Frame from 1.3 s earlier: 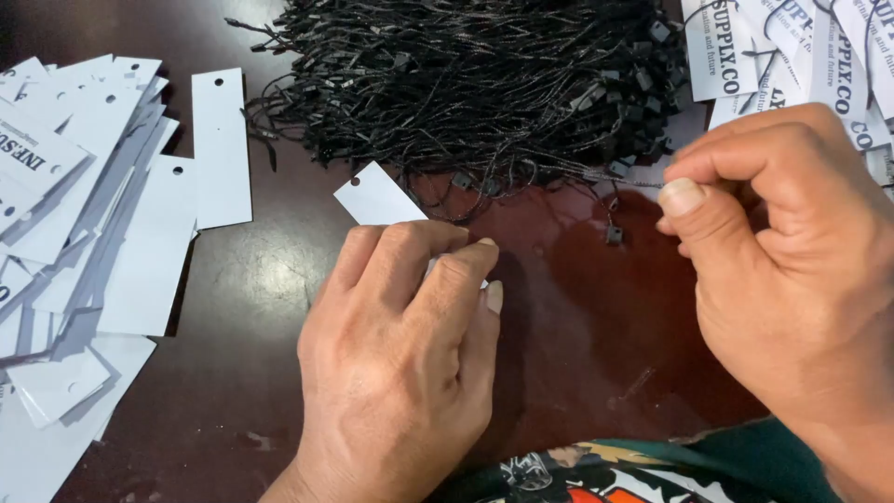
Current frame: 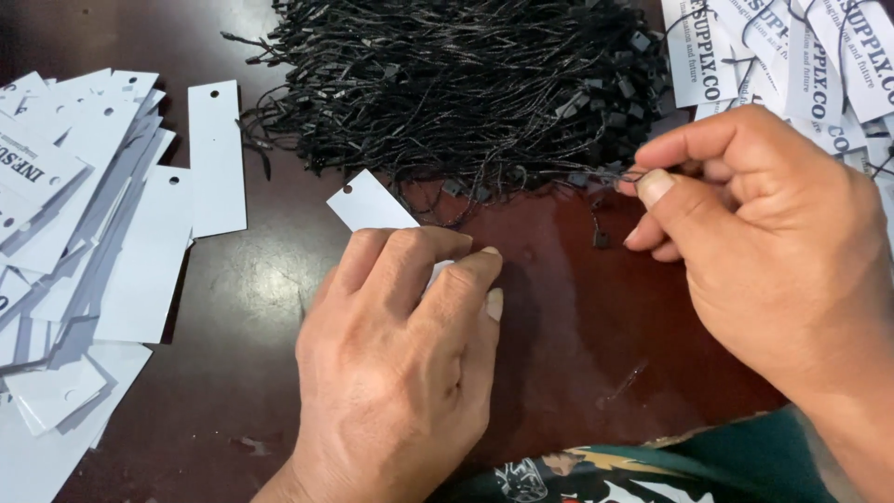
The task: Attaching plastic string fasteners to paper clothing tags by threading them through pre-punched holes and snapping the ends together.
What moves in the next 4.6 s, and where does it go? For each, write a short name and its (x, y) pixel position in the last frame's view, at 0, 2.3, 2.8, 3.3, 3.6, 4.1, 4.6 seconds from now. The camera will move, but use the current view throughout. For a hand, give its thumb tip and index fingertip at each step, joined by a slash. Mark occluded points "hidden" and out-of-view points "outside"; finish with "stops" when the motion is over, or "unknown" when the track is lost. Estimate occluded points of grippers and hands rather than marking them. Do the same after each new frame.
black string fastener: (609, 173) (818, 50) (823, 57) (693, 146) (542, 222) (381, 243) (397, 272)
left hand: (481, 279)/(494, 258) (595, 129)/(583, 155) (597, 115)/(602, 114) (436, 152)/(457, 152) (324, 190)/(355, 178) (365, 251)/(393, 214) (349, 243)/(373, 213)

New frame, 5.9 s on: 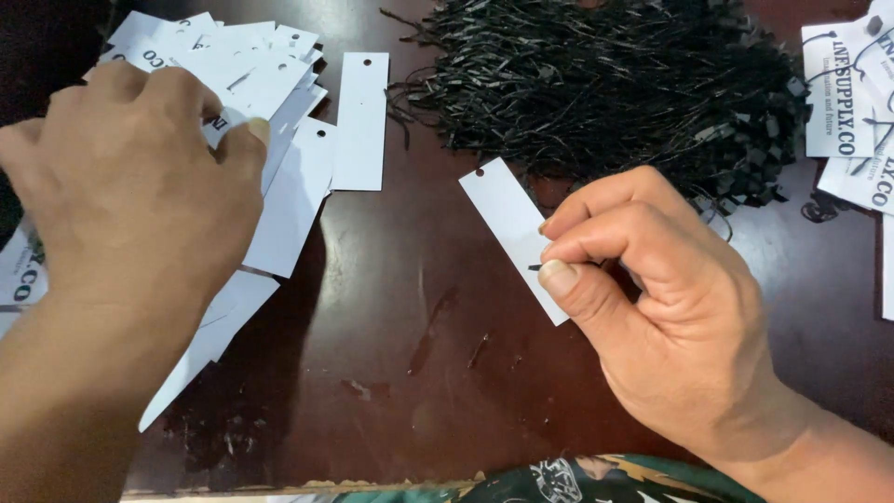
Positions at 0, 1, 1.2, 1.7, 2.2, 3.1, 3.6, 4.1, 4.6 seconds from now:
black string fastener: (548, 267) (603, 272) (615, 273) (628, 265) (626, 311) (619, 233) (516, 167) (604, 182) (692, 216)
white printed paper tag: (175, 87) (595, 213) (613, 238) (627, 237) (598, 303) (573, 324) (644, 249) (845, 247) (862, 177)
left hand: (237, 125)/(198, 126) (599, 226)/(624, 225) (607, 278)/(639, 212) (638, 232)/(651, 209) (635, 231)/(623, 257) (467, 140)/(472, 158) (281, 106)/(273, 106) (400, 145)/(401, 176) (577, 281)/(545, 310)
right hand: (555, 257)/(559, 267) (620, 207)/(625, 223) (639, 208)/(639, 223) (643, 217)/(651, 234) (631, 244)/(627, 253) (632, 250)/(608, 234) (709, 205)/(691, 150) (772, 139)/(783, 107) (787, 146)/(760, 167)

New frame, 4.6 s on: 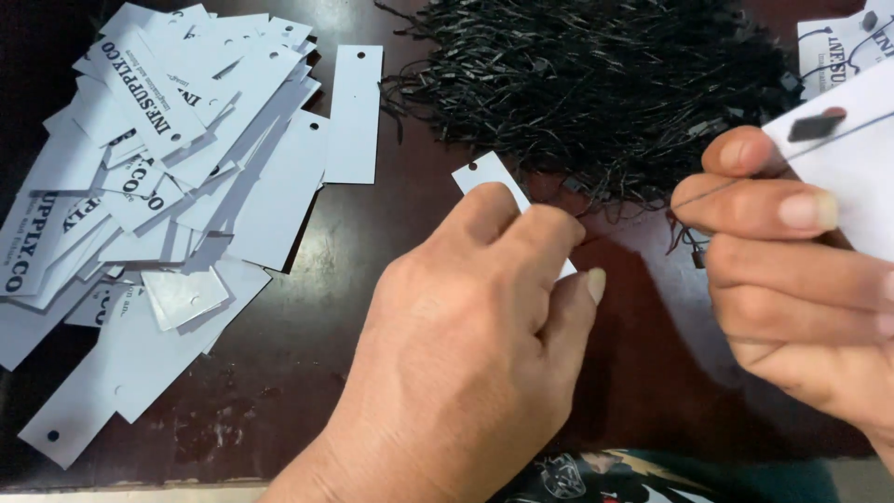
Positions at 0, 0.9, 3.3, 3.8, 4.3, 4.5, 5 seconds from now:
black string fastener: (684, 201) (663, 207) (824, 174) (581, 113) (675, 116) (674, 91) (620, 107)
white printed paper tag: (855, 161) (812, 277) (805, 231) (581, 121) (682, 113) (697, 148) (629, 146)
left hand: (569, 268)/(538, 297) (531, 265)/(503, 308) (787, 275)/(777, 317) (529, 140)/(539, 155) (627, 131)/(611, 178) (651, 140)/(635, 180) (647, 182)/(635, 212)
right hand: (781, 132)/(754, 152) (773, 190)/(700, 123) unknown

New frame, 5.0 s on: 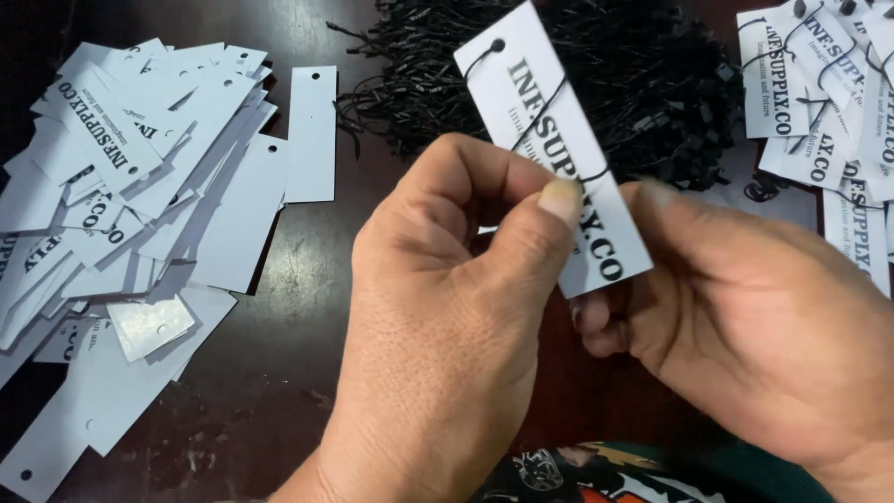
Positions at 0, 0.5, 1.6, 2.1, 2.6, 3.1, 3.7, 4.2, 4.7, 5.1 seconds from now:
black string fastener: (542, 115) (572, 185) (647, 176) (745, 141) outside outside (855, 56) (874, 91) stops
white printed paper tag: (555, 151) (567, 209) (654, 198) (745, 199) (891, 99) outside (863, 68) (884, 102) stops
black string fastener: hidden hidden hidden hidden hidden hidden hidden (648, 211) (656, 220) (662, 223)
left hand: (567, 185)/(557, 214) (554, 236)/(554, 259) (668, 212)/(648, 239) (751, 229)/(758, 229) (521, 227)/(544, 221) (485, 247)/(509, 238) (444, 237)/(466, 226) (348, 243)/(356, 221) (356, 254)/(361, 239) (357, 253)/(361, 238)
right hand: (642, 200)/(576, 236) (633, 255)/(592, 226) (667, 262)/(637, 260) (770, 221)/(758, 219) outside outside (845, 113)/(854, 143) (676, 217)/(666, 212) (679, 239)/(667, 202) (684, 238)/(680, 216)

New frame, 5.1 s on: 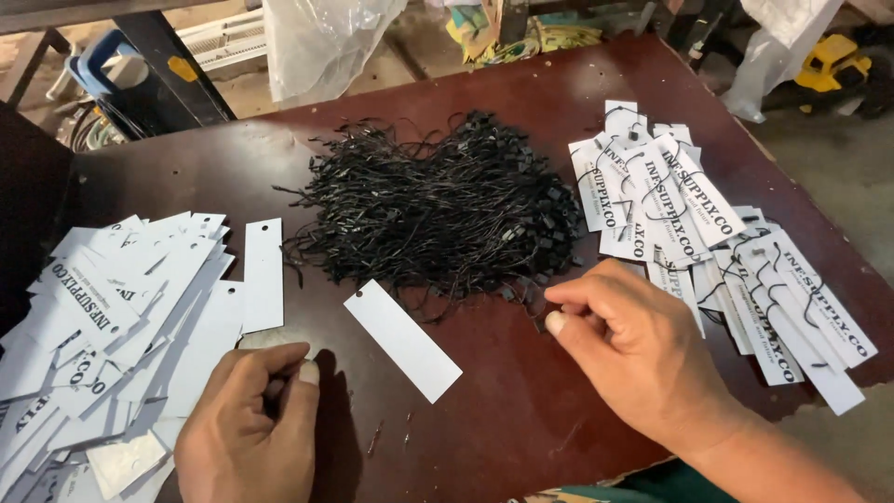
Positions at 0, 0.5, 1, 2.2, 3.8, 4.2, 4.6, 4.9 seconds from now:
black string fastener: (541, 307) (539, 307) (540, 301) (532, 279) (625, 232) (610, 300) (500, 302) (436, 287)
left hand: (306, 369)/(310, 354) (330, 363)/(330, 344) (462, 315)/(469, 301) (367, 263)/(384, 255) (505, 267)/(506, 268) (462, 257)/(474, 240) (437, 271)/(430, 315) (403, 287)/(391, 320)
right hand: (557, 317)/(551, 301) (557, 315)/(566, 329) (562, 305)/(580, 315) (587, 292)/(568, 290) unknown

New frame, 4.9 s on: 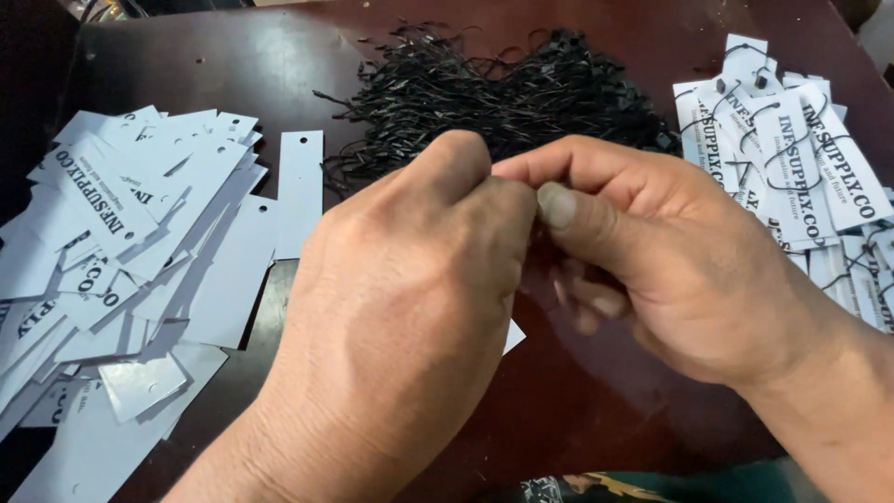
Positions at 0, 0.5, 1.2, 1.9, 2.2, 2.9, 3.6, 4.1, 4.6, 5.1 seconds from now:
black string fastener: (538, 231) (512, 272) (502, 289) (491, 306) (496, 307) (481, 266) (513, 273) (515, 274) (541, 295) (548, 305)
white printed paper tag: (95, 189) (95, 189) (107, 192) (110, 211) (92, 194) (451, 259) (488, 286) (500, 283) (520, 325) (517, 334)
left hand: (496, 225)/(481, 264) (506, 257)/(457, 334) (170, 230)/(117, 203) (147, 222)/(136, 213) (101, 205)/(102, 184) (451, 288)/(475, 266) (498, 303)/(504, 267) (496, 303)/(526, 271) (527, 296)/(521, 309) (522, 287)/(519, 296)
right hand: (545, 195)/(483, 194) (499, 283)/(504, 275) (509, 287)/(512, 303) (504, 306)/(504, 316) (508, 308)/(511, 315) (484, 270)/(491, 273) (521, 263)/(527, 282) (536, 272)/(540, 284) (538, 289)/(546, 291) (528, 279)/(531, 323)

